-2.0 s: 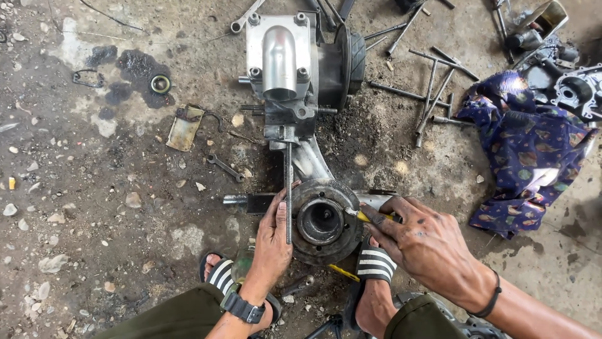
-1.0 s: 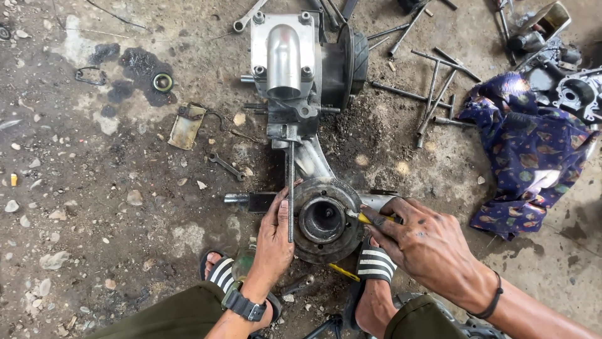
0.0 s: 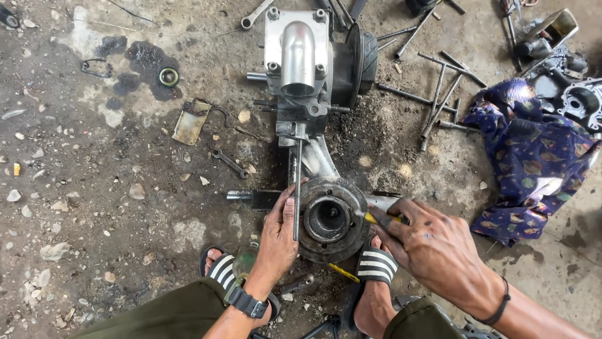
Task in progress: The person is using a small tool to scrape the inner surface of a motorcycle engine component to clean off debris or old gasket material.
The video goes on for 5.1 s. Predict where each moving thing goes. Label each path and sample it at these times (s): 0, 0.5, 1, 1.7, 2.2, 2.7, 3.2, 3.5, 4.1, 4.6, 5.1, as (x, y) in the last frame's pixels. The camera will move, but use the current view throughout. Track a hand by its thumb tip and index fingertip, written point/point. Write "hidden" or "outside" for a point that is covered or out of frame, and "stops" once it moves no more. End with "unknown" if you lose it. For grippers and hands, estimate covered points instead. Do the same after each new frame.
yellow utility knife: (381, 219) (380, 222) (383, 215) (381, 212) (382, 211) (381, 208) (380, 208) (380, 205) (377, 201) (377, 196) (376, 189)
right hand: (374, 240)/(378, 219) (374, 242)/(377, 217) (380, 231)/(375, 213) (378, 226)/(369, 208) (380, 225)/(370, 206) (377, 223)/(371, 206) (375, 222)/(373, 205) (374, 220)/(375, 206) (370, 217)/(370, 204) (377, 213)/(372, 201) (377, 209)/(362, 193)

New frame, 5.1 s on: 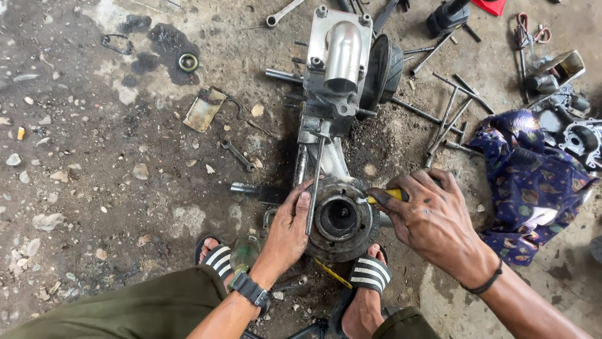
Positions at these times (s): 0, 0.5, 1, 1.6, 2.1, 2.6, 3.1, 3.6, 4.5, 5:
yellow utility knife: (388, 196) (386, 191) (385, 188) (382, 184) (380, 182) (381, 183) (386, 184) (392, 192) stops
right hand: (387, 215)/(375, 198) (391, 207)/(371, 193) (389, 203)/(368, 187) (388, 202)/(366, 187) (385, 200)/(364, 185) (388, 203)/(364, 184) (391, 201)/(371, 186) (398, 208)/(380, 193) (388, 214)/(378, 197) (390, 209)/(379, 194)

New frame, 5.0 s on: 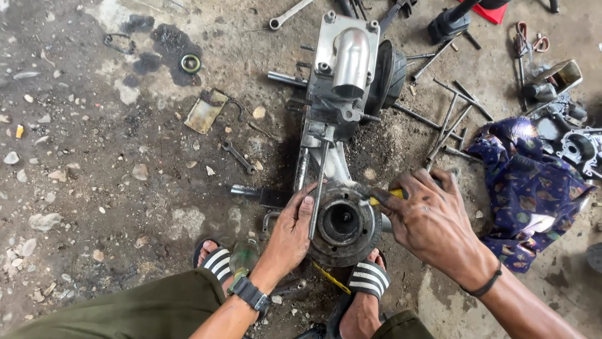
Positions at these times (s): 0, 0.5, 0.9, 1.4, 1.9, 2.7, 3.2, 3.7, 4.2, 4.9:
yellow utility knife: (391, 196) (390, 194) (387, 190) (388, 191) (385, 190) (393, 195) (398, 199) (399, 203) (400, 218) (395, 224)
right hand: (391, 213)/(381, 198) (389, 210)/(373, 189) (389, 208)/(375, 191) (389, 209)/(375, 192) (386, 207)/(372, 188) (392, 213)/(377, 194) (393, 217)/(383, 199) (394, 219)/(383, 201) (390, 232)/(389, 216) (385, 235)/(386, 218)

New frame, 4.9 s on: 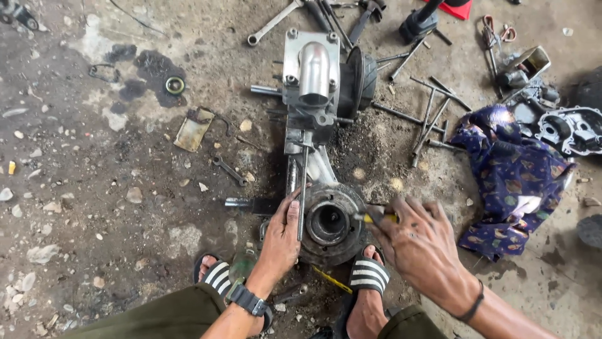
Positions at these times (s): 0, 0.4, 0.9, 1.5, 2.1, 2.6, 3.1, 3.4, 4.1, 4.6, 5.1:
yellow utility knife: (382, 218) (381, 224) (405, 215) (405, 261) (405, 248) (389, 238) (397, 237) (394, 235) (392, 272) (373, 272) (368, 263)
left hand: (295, 203)/(301, 185) (296, 205)/(301, 186) (296, 208)/(305, 192) (295, 210)/(303, 196) (291, 211)/(301, 197) (293, 210)/(303, 196) (292, 208)/(301, 195) (293, 208)/(301, 195) (291, 204)/(298, 187) (284, 211)/(285, 193) (306, 229)/(279, 215)
right hand: (373, 230)/(373, 213) (370, 235)/(373, 215) (405, 225)/(399, 216) (423, 237)/(411, 239) (404, 247)/(400, 245) (379, 237)/(382, 232) (390, 235)/(388, 231) (389, 235)/(383, 230) (387, 274)/(389, 259) (366, 281)/(375, 260) (364, 272)/(376, 257)

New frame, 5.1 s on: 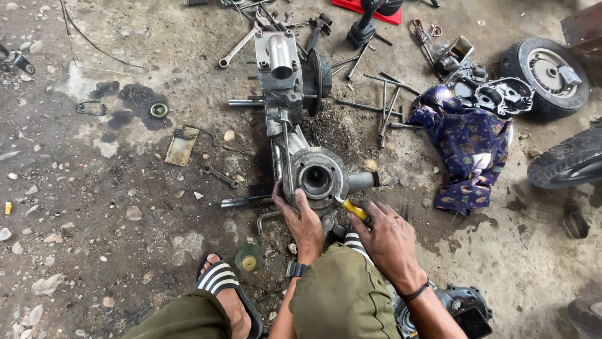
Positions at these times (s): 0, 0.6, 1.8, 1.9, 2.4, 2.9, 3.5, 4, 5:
yellow utility knife: (355, 210) (354, 201) (355, 196) (354, 196) (354, 202) (355, 195) (388, 178) (430, 188) (384, 172)
left hand: (298, 194)/(273, 194) (326, 202)/(281, 180) (326, 199)/(282, 180) (325, 203)/(283, 184) (325, 202)/(266, 193) (321, 213)/(280, 194) (327, 193)/(286, 173) (325, 193)/(268, 178) (325, 195)/(285, 167)
right hand: (352, 216)/(360, 206) (349, 207)/(354, 205) (351, 197)/(353, 196) (350, 199)/(353, 198) (350, 205)/(355, 200) (353, 198)/(358, 200) (388, 193)/(391, 181) (431, 195)/(427, 174) (383, 182)/(375, 161)

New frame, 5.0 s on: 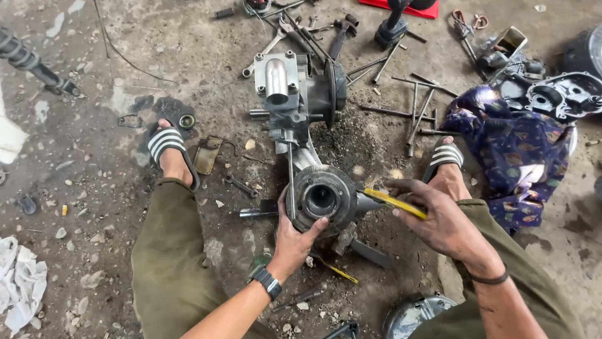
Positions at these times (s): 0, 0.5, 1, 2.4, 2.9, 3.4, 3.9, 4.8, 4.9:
yellow utility knife: (395, 202) (389, 196) (383, 199) (382, 207) (373, 213) (369, 228) (370, 228) (369, 218) (368, 226)
left hand: (332, 222)/(293, 189) (326, 212)/(291, 184) stops
right hand: (392, 214)/(386, 189) (392, 204)/(386, 187) (391, 212)/(383, 194) (393, 219)/(388, 202) (386, 233)/(378, 209) (383, 254)/(375, 230) (381, 253)/(372, 224) stops

